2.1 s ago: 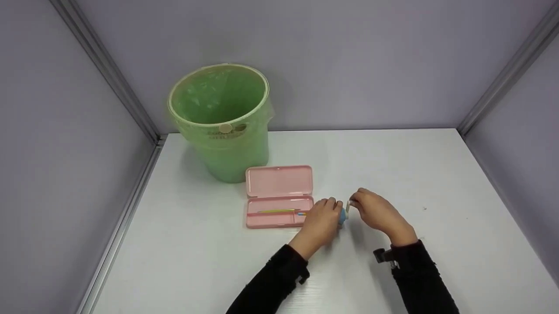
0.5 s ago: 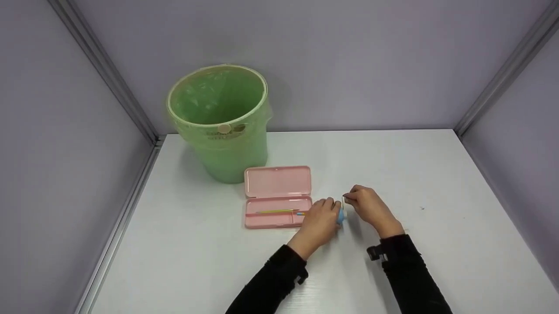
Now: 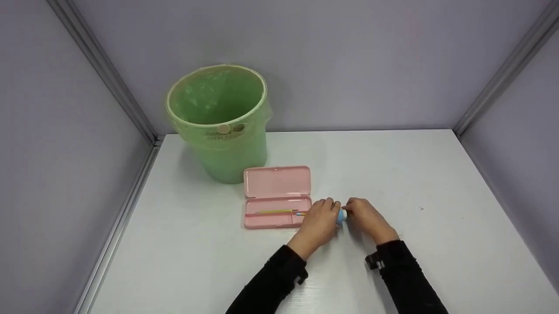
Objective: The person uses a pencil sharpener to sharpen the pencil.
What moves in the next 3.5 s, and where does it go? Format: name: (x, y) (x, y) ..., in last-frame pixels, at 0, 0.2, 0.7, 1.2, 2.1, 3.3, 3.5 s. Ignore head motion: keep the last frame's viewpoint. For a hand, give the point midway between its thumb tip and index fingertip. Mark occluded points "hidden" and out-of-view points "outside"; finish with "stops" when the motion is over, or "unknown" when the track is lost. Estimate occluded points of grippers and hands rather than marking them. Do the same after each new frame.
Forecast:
right hand: (344, 211) (346, 219) (345, 229) (348, 230) (350, 213) (345, 197) (344, 197)

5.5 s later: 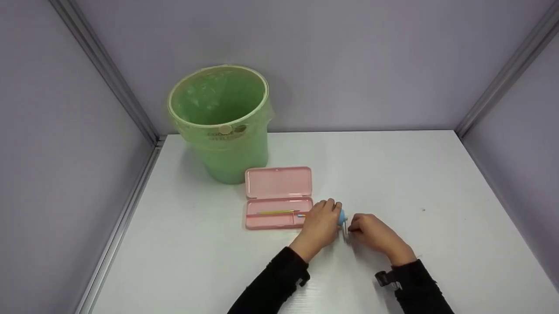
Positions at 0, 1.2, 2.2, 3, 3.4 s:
right hand: (348, 231) (350, 208) (344, 203) (346, 224) (345, 223)

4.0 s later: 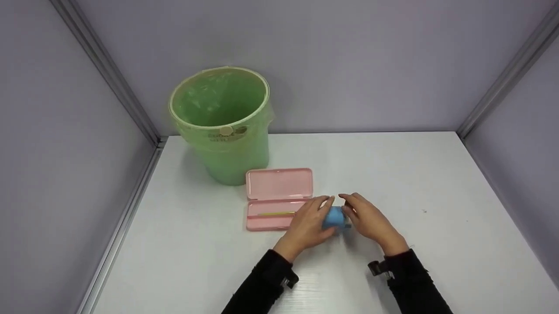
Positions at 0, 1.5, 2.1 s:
left hand: (334, 210) (315, 215) (314, 218)
right hand: (340, 201) (322, 216) (322, 216)

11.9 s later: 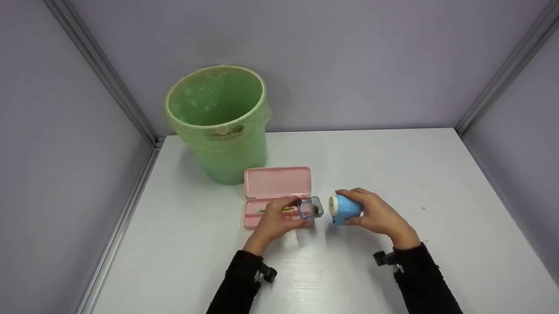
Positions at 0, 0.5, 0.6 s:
clear plastic shavings drawer: (310, 208) (286, 181) (280, 174)
left hand: (306, 208) (281, 183) (276, 176)

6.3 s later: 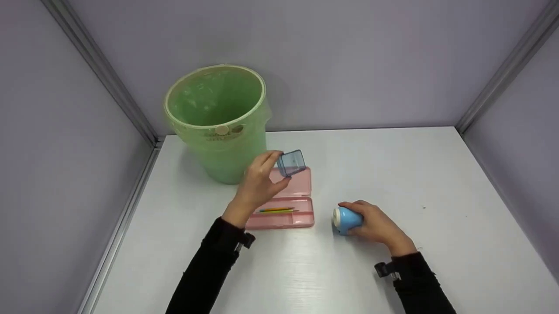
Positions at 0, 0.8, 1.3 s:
clear plastic shavings drawer: (292, 163) (317, 212) (323, 220)
left hand: (286, 165) (312, 211) (319, 219)

